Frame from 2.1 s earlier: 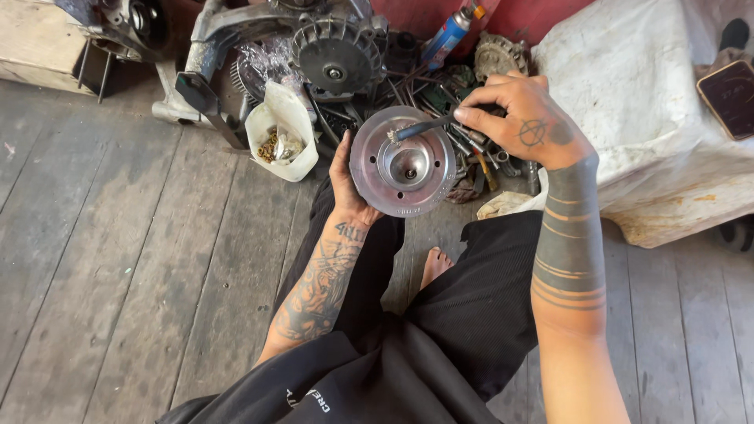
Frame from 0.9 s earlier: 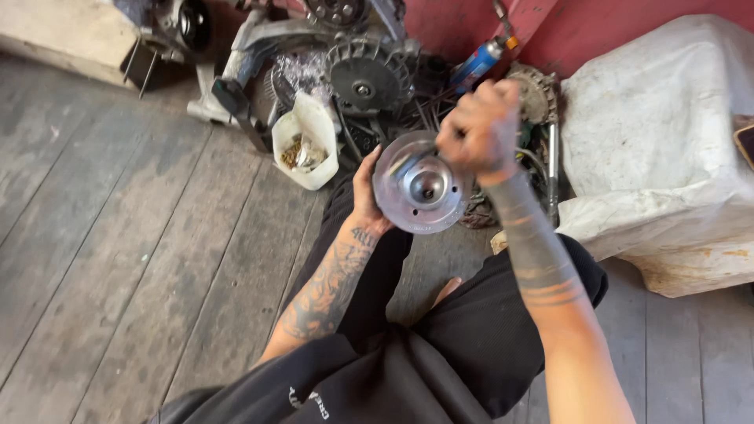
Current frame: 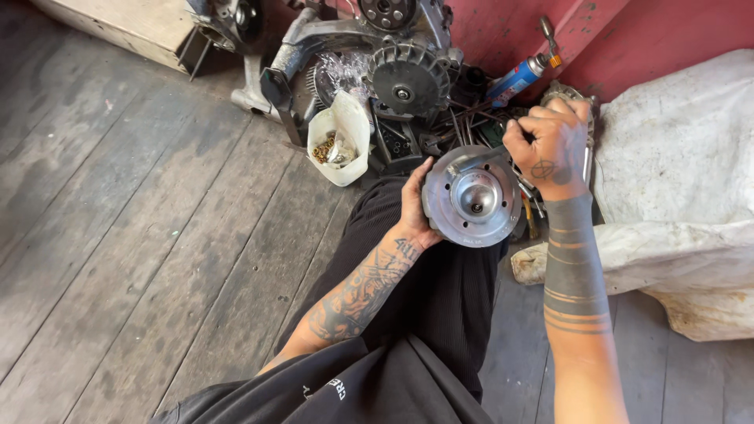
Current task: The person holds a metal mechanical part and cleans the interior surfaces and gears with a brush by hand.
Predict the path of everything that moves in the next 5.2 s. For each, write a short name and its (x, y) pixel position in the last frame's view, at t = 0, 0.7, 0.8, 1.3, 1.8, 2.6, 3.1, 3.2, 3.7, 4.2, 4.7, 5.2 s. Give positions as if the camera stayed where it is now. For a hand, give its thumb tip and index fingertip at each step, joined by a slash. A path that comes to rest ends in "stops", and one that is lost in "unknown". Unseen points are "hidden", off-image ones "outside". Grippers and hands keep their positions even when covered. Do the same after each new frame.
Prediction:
round finned metal flywheel: (472, 196) (460, 201) (458, 203) (464, 201) (466, 209) (462, 212) (462, 211) (462, 216) (458, 210) stops
small black-handled wire brush: (494, 155) (500, 162) (474, 189) (499, 177) (500, 194) (486, 184) (494, 178) (465, 193) (475, 187) (499, 101) (485, 166) (507, 165)
left hand: (433, 157)/(463, 163) (420, 165)/(455, 173) (418, 165)/(455, 173) (410, 175)/(456, 182) (417, 181)/(459, 186) (421, 180)/(460, 187) (418, 178)/(459, 187) (422, 180)/(461, 185) (411, 184)/(450, 181) (417, 177)/(443, 177) (416, 175)/(447, 178) (416, 176)/(452, 179)
right hand: (512, 124)/(526, 148) (509, 145)/(517, 167) (502, 151)/(510, 172) (521, 150)/(528, 173) (524, 163)/(535, 184) (521, 151)/(528, 174) (518, 145)/(525, 178) (507, 148)/(517, 178) (513, 150)/(520, 179) (504, 116)/(504, 129) (495, 152)/(498, 164) (494, 173)/(505, 174)

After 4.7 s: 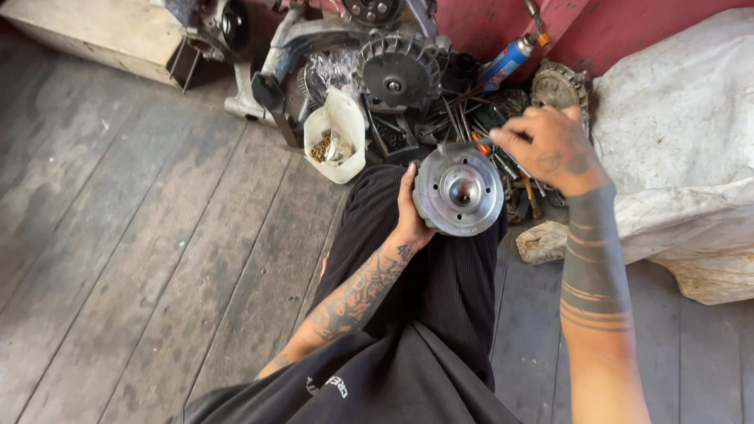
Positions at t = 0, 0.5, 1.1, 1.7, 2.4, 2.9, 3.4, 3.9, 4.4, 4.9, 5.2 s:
small black-handled wire brush: (481, 143) (503, 141) (475, 167) (495, 181) (488, 198) (493, 189) (492, 197) (491, 216) (508, 183) (480, 175) (481, 172)
right hand: (489, 127)/(493, 139) (490, 150)/(501, 150) (485, 161)/(498, 163) (508, 174)/(526, 171) (511, 179)/(526, 178) (507, 181)/(526, 175) (506, 190)/(522, 185) (508, 202)/(526, 204) (520, 181)/(538, 184) (500, 164)/(517, 166) (485, 162)/(495, 162)

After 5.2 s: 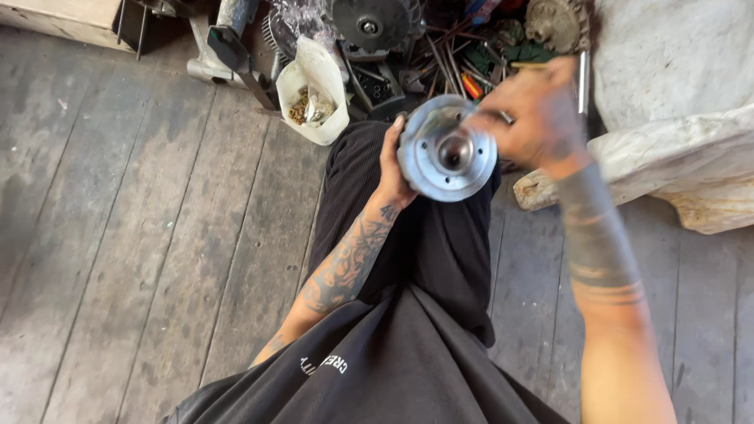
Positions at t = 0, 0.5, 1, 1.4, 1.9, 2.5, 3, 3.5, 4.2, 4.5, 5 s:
small black-handled wire brush: (467, 121) (491, 133) (488, 134) (477, 155) (482, 159) (480, 141) (483, 152) (475, 162) (496, 172) (502, 173) (513, 154)
right hand: (469, 109)/(482, 108) (500, 123)/(520, 117) (488, 131)/(514, 127) (495, 142)/(517, 140) (495, 150)/(516, 155) (483, 144)/(521, 161) (487, 152)/(527, 167) (492, 153)/(518, 158) (500, 183)/(516, 176) (502, 179)/(515, 169) (503, 171)/(517, 166)

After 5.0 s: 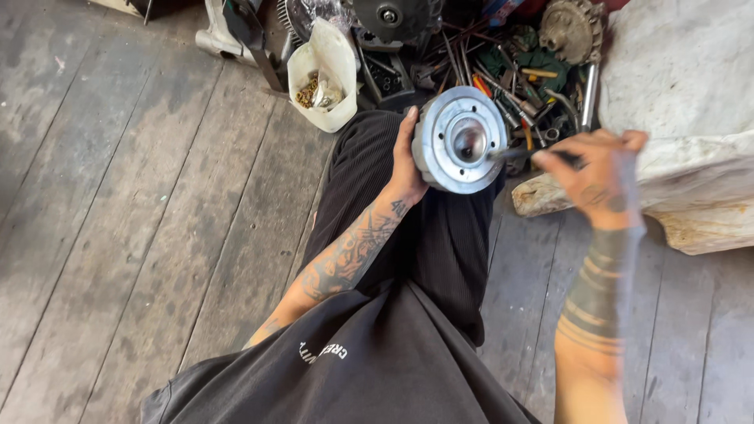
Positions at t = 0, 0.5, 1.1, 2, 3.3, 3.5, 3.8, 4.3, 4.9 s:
small black-handled wire brush: (528, 154) (531, 148) (511, 153) (513, 118) (447, 150) (488, 124) (470, 136) (492, 119) (437, 154)
right hand: (517, 169)/(529, 166) (518, 163)/(529, 164) (517, 155)/(529, 153) (518, 117)/(532, 121) (477, 120)/(503, 135) (485, 115)/(494, 129) (484, 120)/(510, 138) (492, 122)/(505, 131) (466, 131)/(489, 138)

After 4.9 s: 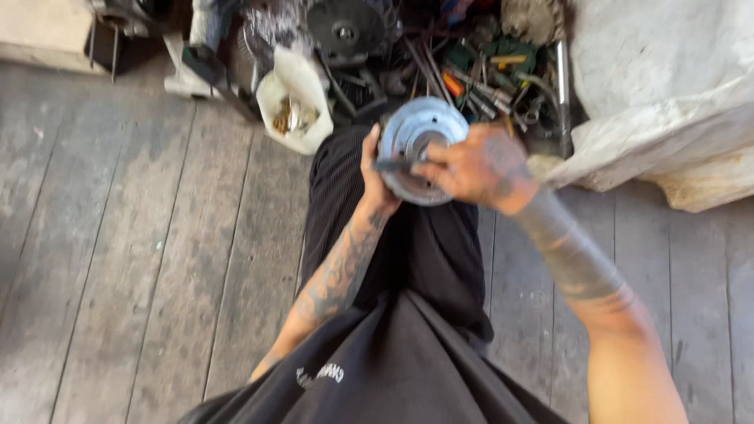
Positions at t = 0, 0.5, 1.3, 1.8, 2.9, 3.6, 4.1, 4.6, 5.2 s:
round finned metal flywheel: (423, 151) (432, 152) (441, 150) (438, 149) (439, 150) (423, 152) (417, 152) (422, 155) (424, 153)
small black-handled wire brush: (410, 166) (448, 124) (446, 126) (467, 109) (476, 112) (442, 120) (440, 114) (434, 129) (435, 127)
left hand: (379, 124)/(410, 117) (385, 120)/(424, 116) (400, 114)/(435, 115) (398, 113)/(430, 115) (387, 131)/(415, 123) (373, 139)/(400, 128) (368, 138)/(390, 126) (376, 132)/(396, 128) (380, 128)/(400, 127)
right hand: (433, 139)/(459, 141) (463, 117)/(468, 114) (460, 120)/(473, 119) (467, 108)/(483, 110) (473, 115)/(486, 107) (447, 120)/(464, 111) (454, 112)/(468, 98) (443, 122)/(458, 106) (445, 122)/(463, 115)

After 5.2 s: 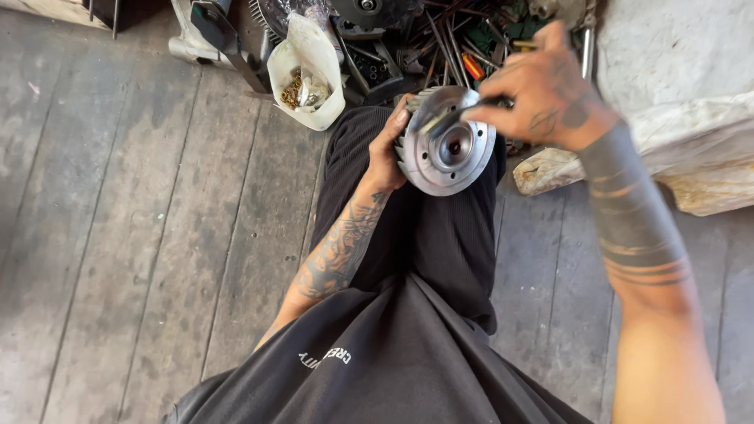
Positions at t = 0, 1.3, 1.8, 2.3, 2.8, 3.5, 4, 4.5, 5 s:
small black-handled wire brush: (459, 113) (459, 112) (458, 125) (467, 114) (495, 116) (493, 131) (496, 127) (503, 132) (484, 128)
left hand: (402, 110)/(423, 110) (408, 100)/(425, 104) (416, 102)/(428, 107) (415, 105)/(427, 109) (410, 126)/(431, 112) (415, 137)/(434, 123) (414, 130)/(434, 114) (419, 124)/(435, 105) (416, 131)/(436, 113)
right hand: (472, 109)/(489, 101) (471, 106)/(492, 102) (471, 116)/(485, 108) (481, 111)/(498, 102) (497, 123)/(517, 144) (501, 136)/(524, 150) (505, 137)/(526, 147) (509, 138)/(537, 151) (497, 135)/(524, 154)

